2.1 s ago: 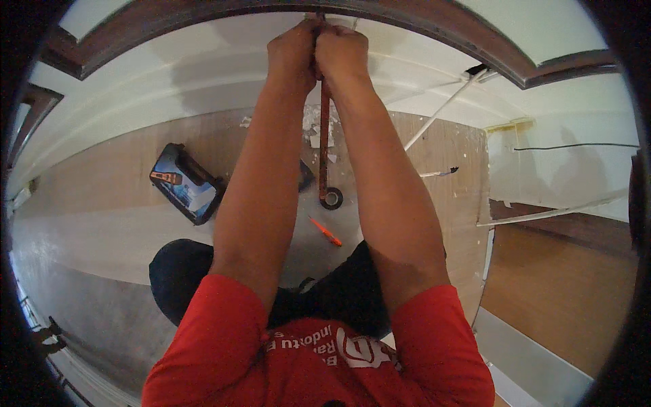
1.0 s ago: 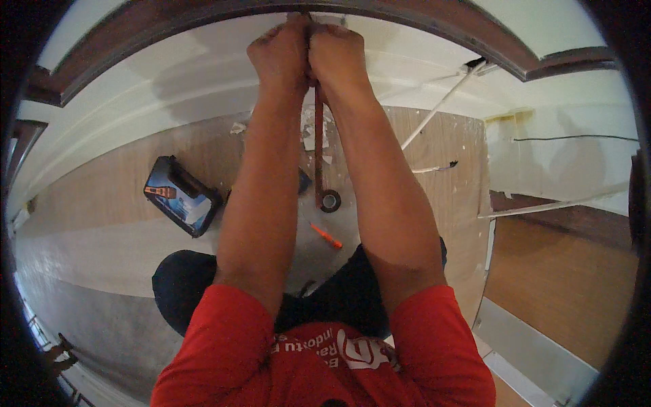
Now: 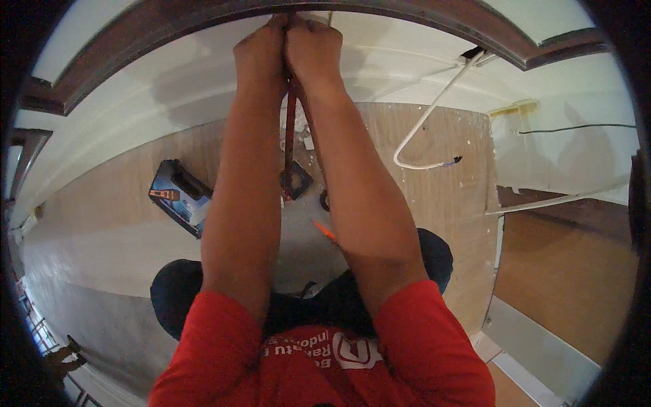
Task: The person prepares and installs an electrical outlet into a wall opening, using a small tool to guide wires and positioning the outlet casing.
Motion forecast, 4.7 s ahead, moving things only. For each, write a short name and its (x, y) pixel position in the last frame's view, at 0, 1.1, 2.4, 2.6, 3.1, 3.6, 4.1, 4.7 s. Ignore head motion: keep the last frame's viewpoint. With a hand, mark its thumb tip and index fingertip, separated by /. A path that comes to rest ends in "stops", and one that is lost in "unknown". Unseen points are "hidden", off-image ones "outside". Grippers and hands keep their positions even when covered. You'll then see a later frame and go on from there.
rusty hacksaw blade: (291, 107) (297, 116) (323, 114) (319, 114) (313, 109) (322, 107) (323, 104) (327, 109)
left hand: (299, 44)/(286, 17) (295, 60)/(285, 27) (317, 56)/(302, 31) (323, 53)/(303, 26) (313, 47)/(300, 21) (323, 51)/(308, 27) (315, 30)/(313, 24) (326, 43)/(316, 23)
right hand: (290, 27)/(285, 31) (302, 24)/(294, 34) (306, 27)/(303, 41) (305, 25)/(304, 38) (306, 20)/(301, 27) (313, 22)/(311, 31) (315, 24)/(312, 35) (319, 22)/(315, 35)

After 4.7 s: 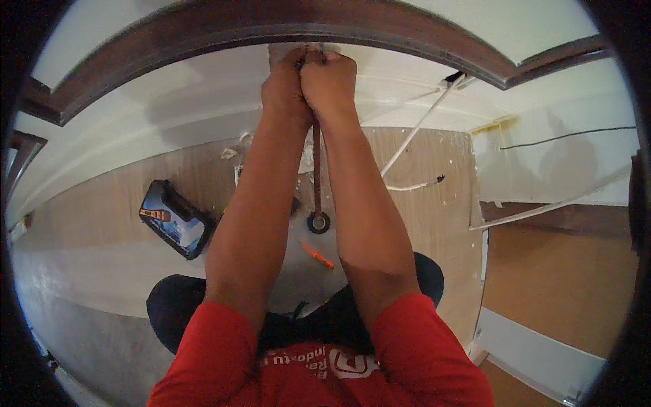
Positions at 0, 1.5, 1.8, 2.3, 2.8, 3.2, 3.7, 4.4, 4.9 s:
rusty hacksaw blade: (316, 132) (318, 131) (318, 131) (309, 160) (297, 148) (303, 147) (305, 144) (307, 139) (308, 128)
left hand: (316, 68)/(307, 49) (303, 50)/(305, 46) (303, 47)/(309, 50) (298, 63)/(311, 63) (283, 65)/(288, 63) (291, 69)/(290, 61) (303, 62)/(304, 62) (308, 70)/(304, 56) (302, 78)/(299, 52)
right hand: (311, 48)/(307, 61) (309, 58)/(304, 65) (311, 59)/(303, 67) (305, 76)/(298, 82) (290, 78)/(285, 88) (296, 76)/(288, 88) (306, 66)/(294, 79) (309, 69)/(299, 84) (298, 49)/(294, 63)

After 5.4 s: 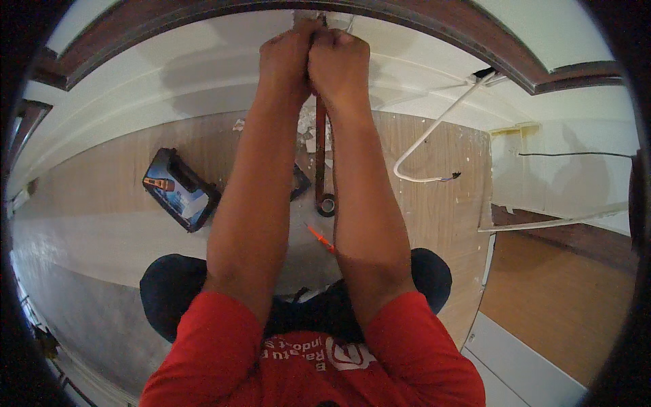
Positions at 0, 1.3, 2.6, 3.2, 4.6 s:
rusty hacksaw blade: (320, 112) (311, 110) (338, 116) (338, 111) (348, 109)
left hand: (319, 58)/(317, 30) (317, 47)/(312, 28) (324, 28)/(332, 35) (335, 46)/(339, 30) (344, 44)/(342, 28)
right hand: (323, 28)/(315, 41) (315, 26)/(307, 38) (335, 40)/(322, 50) (339, 27)/(331, 41) (341, 28)/(336, 39)

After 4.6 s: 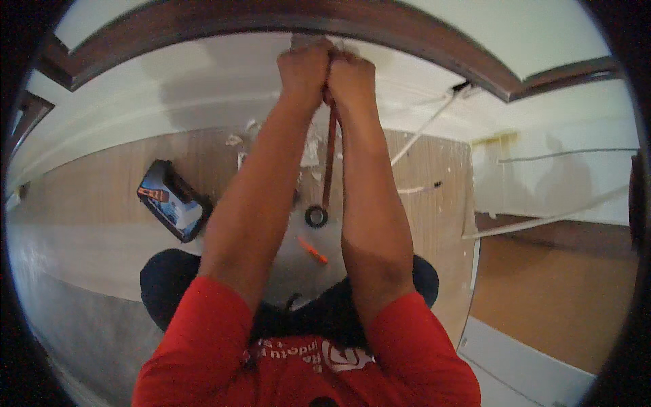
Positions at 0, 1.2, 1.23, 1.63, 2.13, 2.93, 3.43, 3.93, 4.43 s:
rusty hacksaw blade: (333, 124) (304, 58) (303, 57) (302, 45) (303, 40) stops
left hand: (329, 65)/(327, 49) (299, 64)/(299, 60) (301, 64)/(300, 60) (301, 58)/(296, 58) (305, 53)/(297, 52) (305, 49)/(299, 55) stops
right hand: (327, 50)/(322, 60) (304, 69)/(303, 61) (306, 69)/(305, 61) (305, 63)/(296, 59) (296, 65)/(293, 59) (302, 59)/(296, 61) (297, 62)/(292, 65) unknown

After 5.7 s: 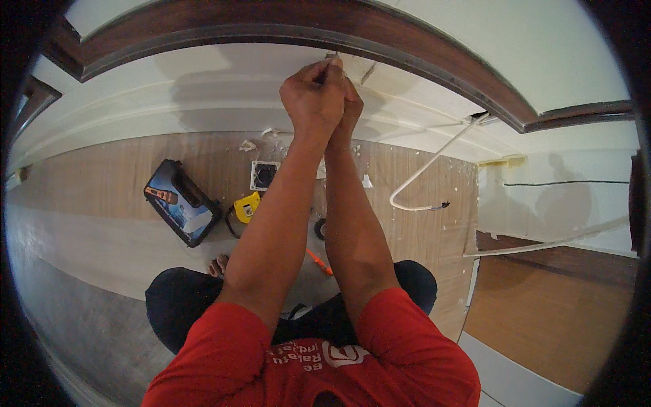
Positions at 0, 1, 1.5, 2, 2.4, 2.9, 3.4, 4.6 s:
rusty hacksaw blade: (337, 56) (339, 58) (339, 63) (340, 69) (340, 62) (338, 58) (334, 73) (337, 60)
left hand: (337, 63)/(333, 71) (339, 68)/(334, 72) (331, 79)/(326, 85) (325, 74)/(330, 82) (331, 66)/(331, 76) (334, 64)/(328, 73) (323, 73)/(338, 75) (328, 63)/(344, 63)
right hand: (332, 78)/(323, 85) (332, 79)/(325, 81) (326, 92)/(320, 96) (333, 82)/(334, 81) (327, 77)/(332, 79) (319, 79)/(330, 84) (329, 80)/(335, 80) (333, 64)/(333, 66)

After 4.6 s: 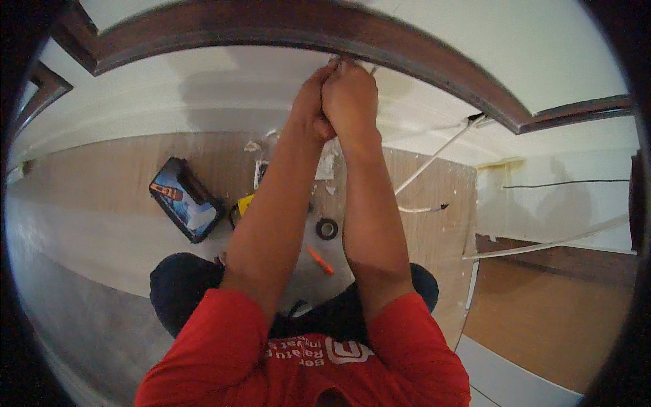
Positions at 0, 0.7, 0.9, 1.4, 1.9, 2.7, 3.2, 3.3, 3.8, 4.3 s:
rusty hacksaw blade: (339, 63) (339, 71) (335, 68) (337, 68) (339, 69) (334, 70) (338, 76) (330, 74) stops
left hand: (330, 65)/(346, 66) (328, 78)/(342, 79) (324, 78)/(337, 77) (326, 78)/(338, 77) (327, 78)/(340, 78) (329, 78)/(341, 77) (324, 83)/(337, 80) (323, 82)/(335, 82) (327, 75)/(338, 79) (323, 82)/(335, 85)
right hand: (335, 67)/(335, 69) (332, 89)/(338, 91) (327, 88)/(333, 91) (330, 87)/(337, 89) (334, 90)/(337, 94) (334, 86)/(338, 88) (330, 92)/(336, 94) (328, 93)/(334, 95) (325, 95)/(334, 92) (324, 96)/(332, 93)

